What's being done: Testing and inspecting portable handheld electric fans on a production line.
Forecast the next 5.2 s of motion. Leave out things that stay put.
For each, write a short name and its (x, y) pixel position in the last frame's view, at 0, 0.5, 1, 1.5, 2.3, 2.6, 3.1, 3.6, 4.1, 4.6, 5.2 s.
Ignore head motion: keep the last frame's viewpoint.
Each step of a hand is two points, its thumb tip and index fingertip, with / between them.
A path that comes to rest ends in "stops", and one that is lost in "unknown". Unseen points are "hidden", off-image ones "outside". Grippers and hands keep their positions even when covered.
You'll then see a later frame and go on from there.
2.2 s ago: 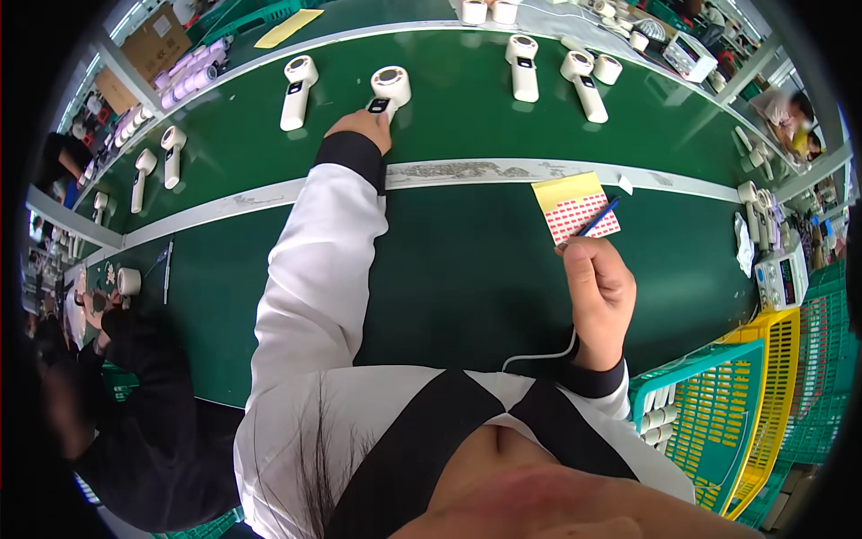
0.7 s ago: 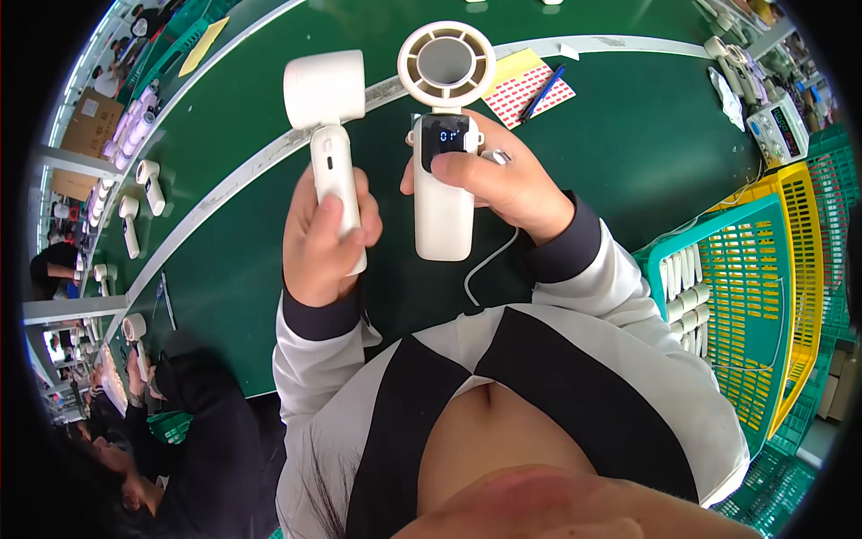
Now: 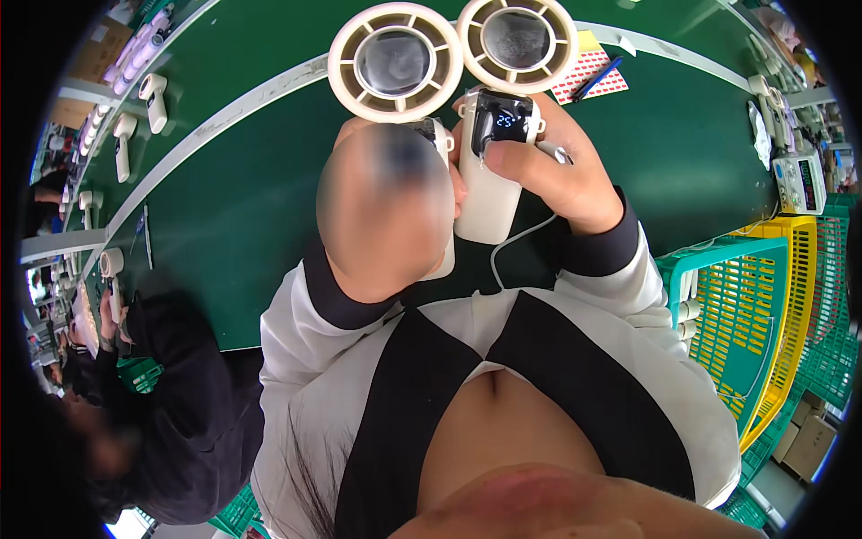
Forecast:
white handheld fan: (502, 124) (495, 135) (495, 136) (493, 135) (433, 117) stops
white handheld fan: (404, 137) (397, 149) (394, 148) (394, 149) (355, 132) (382, 131) stops
white handheld fan: (155, 102) (155, 102) (155, 102) (155, 102) (155, 102) (155, 102) (184, 66) (209, 45) (241, 163) (243, 170) (261, 167)
white charging cable: (523, 233) (526, 232) (530, 229) (531, 229) (530, 225) (528, 225) (527, 229) (537, 230) (556, 228) (549, 229) (547, 229)
left hand: (417, 188)/(412, 119) (410, 190)/(397, 110) (408, 186)/(404, 100) (411, 185)/(404, 102) (390, 127)/(372, 126) (397, 118)/(379, 122) (208, 65)/(196, 79) (234, 65)/(238, 49) (301, 178)/(289, 138) (303, 193)/(296, 141) (325, 191)/(313, 152)
right hand: (489, 150)/(472, 116) (490, 169)/(467, 123) (490, 171)/(462, 121) (489, 168)/(462, 123) (440, 118)/(457, 122) (445, 116)/(458, 90) (502, 106)/(488, 121) (515, 102)/(517, 129) (506, 94)/(507, 120) (489, 105)/(500, 123) (479, 120)/(491, 126)

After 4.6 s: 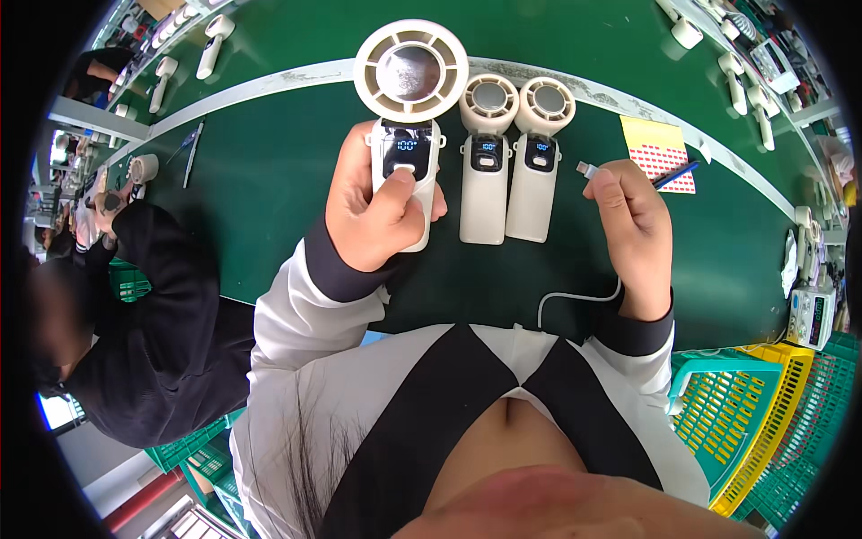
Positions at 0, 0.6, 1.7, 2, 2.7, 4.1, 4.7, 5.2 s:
white handheld fan: (405, 141) (424, 150) (419, 148) (421, 149) (433, 155) (425, 149) (427, 146) (430, 140)
white charging cable: (606, 299) (603, 298) (604, 298) (605, 299) (596, 296) (594, 297) (589, 299) (574, 300)
left hand: (401, 181)/(412, 127) (422, 188)/(425, 146) (408, 191)/(422, 143) (408, 190)/(425, 143) (422, 197)/(434, 150) (415, 192)/(428, 142) (425, 182)/(430, 145) (439, 152)/(418, 116)
right hand: (598, 174)/(597, 192) (583, 182)/(587, 191) (573, 191)/(581, 196) (573, 193)/(582, 197) (571, 193)/(579, 196) (552, 209)/(563, 214) (545, 214)/(561, 219) (536, 236)/(550, 209)

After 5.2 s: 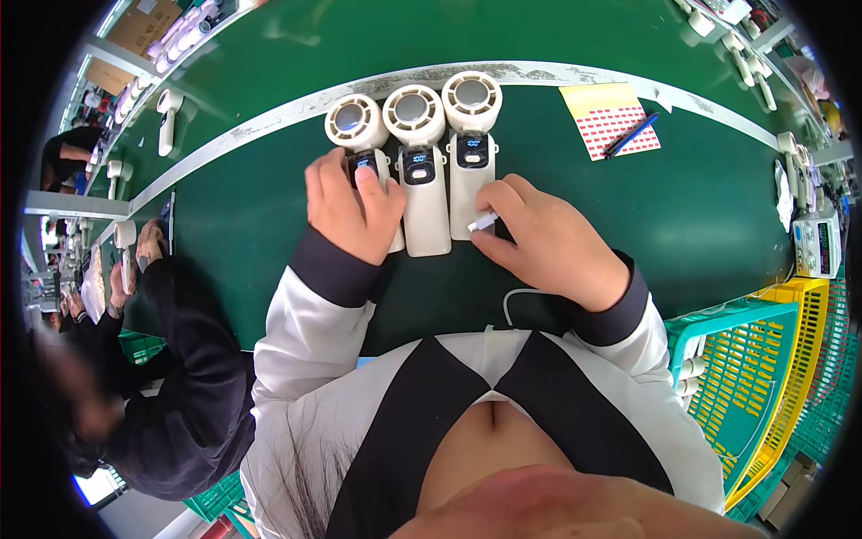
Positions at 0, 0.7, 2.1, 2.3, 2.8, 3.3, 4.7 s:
white handheld fan: (471, 154) (486, 143) (523, 254) (563, 258) (315, 307) (266, 533) (464, 256)
white charging cable: (536, 291) (542, 281) (553, 319) (590, 313) (581, 297) (568, 289) (562, 346)
left hand: (377, 176)/(349, 148) (438, 206)/(441, 191) (508, 296)/(494, 245) (528, 291)/(510, 252) (271, 289)/(355, 234) outside/(191, 511) (415, 250)/(484, 193)
right hand: (487, 235)/(493, 206) (474, 172)/(492, 167) (585, 144)/(516, 144) (656, 216)/(644, 138) (515, 185)/(512, 154) (483, 241)/(474, 203) (526, 275)/(524, 284)

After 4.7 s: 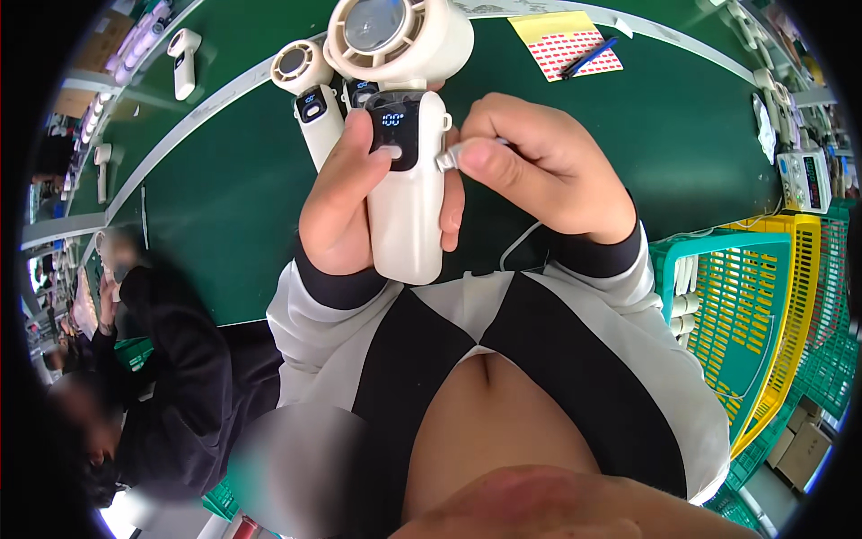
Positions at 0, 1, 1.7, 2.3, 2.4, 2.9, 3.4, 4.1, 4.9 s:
white handheld fan: (401, 137) (421, 135) (153, 482) (405, 43) (496, 14) outside stops
white handheld fan: (358, 94) (358, 94) (358, 94) (358, 94) (358, 94) (358, 94) (376, 83) (505, 144) (554, 210)
white charging cable: (528, 232) (541, 234) (548, 223) (590, 212) (596, 212) (592, 211) (541, 203) (569, 188) (565, 257)
left hand: (355, 146)/(425, 94) (425, 166)/(421, 102) outside/(130, 505) (333, 119)/(375, 64) (460, 44)/(485, 35) (481, 2)/(467, 6) (407, 125)/(378, 106) (483, 212)/(450, 178) (504, 256)/(496, 202)
right hand: (471, 150)/(476, 172) (478, 152)/(477, 163) (489, 97)/(475, 102) (569, 56)/(540, 65) (589, 50)/(557, 58) (582, 50)/(561, 55) (483, 65)/(469, 90) (575, 53)/(525, 17) (657, 201)/(599, 73)

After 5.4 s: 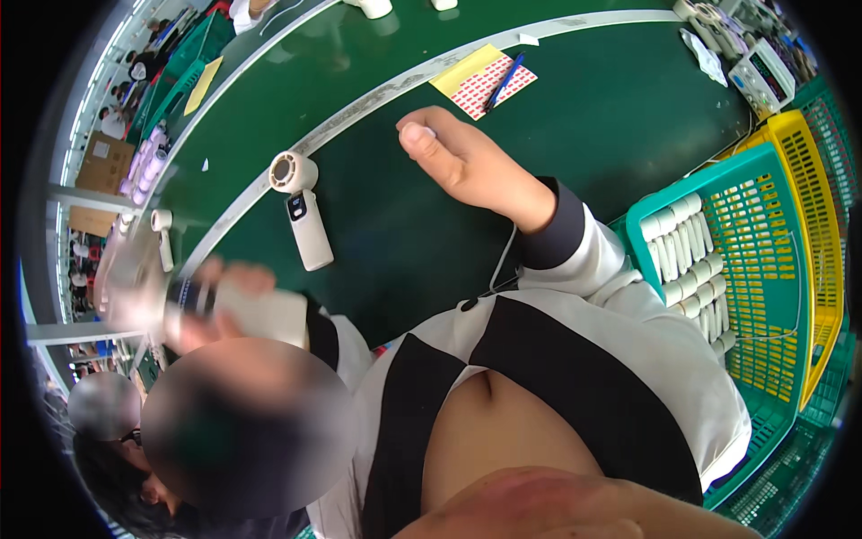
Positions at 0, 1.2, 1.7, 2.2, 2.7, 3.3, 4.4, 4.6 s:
white handheld fan: (202, 299) (278, 250) (300, 254) (304, 232) (288, 232) (236, 461) (389, 24) outside
white charging cable: (510, 240) (499, 248) (489, 257) (486, 261) (495, 244) (502, 243) (518, 209) (517, 214)
left hand: (212, 314)/(203, 253) (283, 227)/(336, 200) (346, 244)/(380, 206) (357, 230)/(371, 189) (337, 242)/(346, 208) (242, 501)/(181, 440) (373, 37)/(382, 35) (417, 100)/(411, 103)
right hand: (411, 130)/(403, 133) (392, 173)/(405, 184) (402, 219)/(431, 229) (396, 213)/(415, 223) (409, 188)/(411, 188) (397, 172)/(402, 169) (477, 94)/(473, 96) (461, 100)/(459, 105)

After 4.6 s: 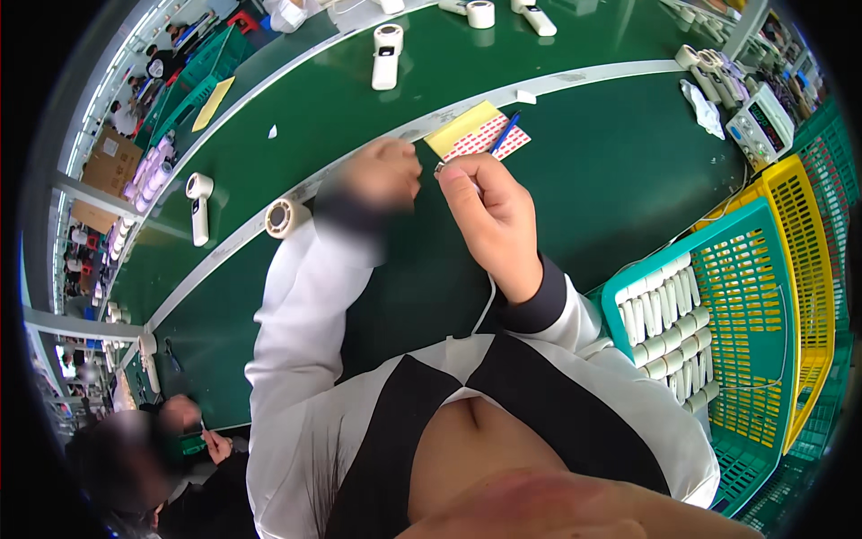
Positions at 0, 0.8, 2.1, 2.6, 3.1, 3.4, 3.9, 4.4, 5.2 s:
white handheld fan: (284, 224) (380, 282) (379, 289) (378, 291) (383, 299) (378, 312) (364, 315) (422, 261) (712, 470)
white charging cable: (492, 290) (489, 274) (495, 276) (495, 273) (498, 268) (499, 268) (500, 281) (449, 322) (367, 248)
left hand: (411, 159)/(405, 160) (430, 298)/(396, 280) (437, 303)/(398, 284) (430, 300)/(400, 282) (447, 304)/(421, 276) (431, 310)/(417, 277) (415, 306)/(400, 281) (427, 313)/(388, 248) (391, 263)/(387, 256)
right hand: (447, 175)/(445, 178) (434, 182)/(409, 164) (434, 201)/(403, 163) (433, 200)/(403, 163) (430, 181)/(396, 171) (418, 204)/(393, 182) (391, 231)/(370, 237) (388, 263)/(377, 249) (715, 430)/(721, 420)

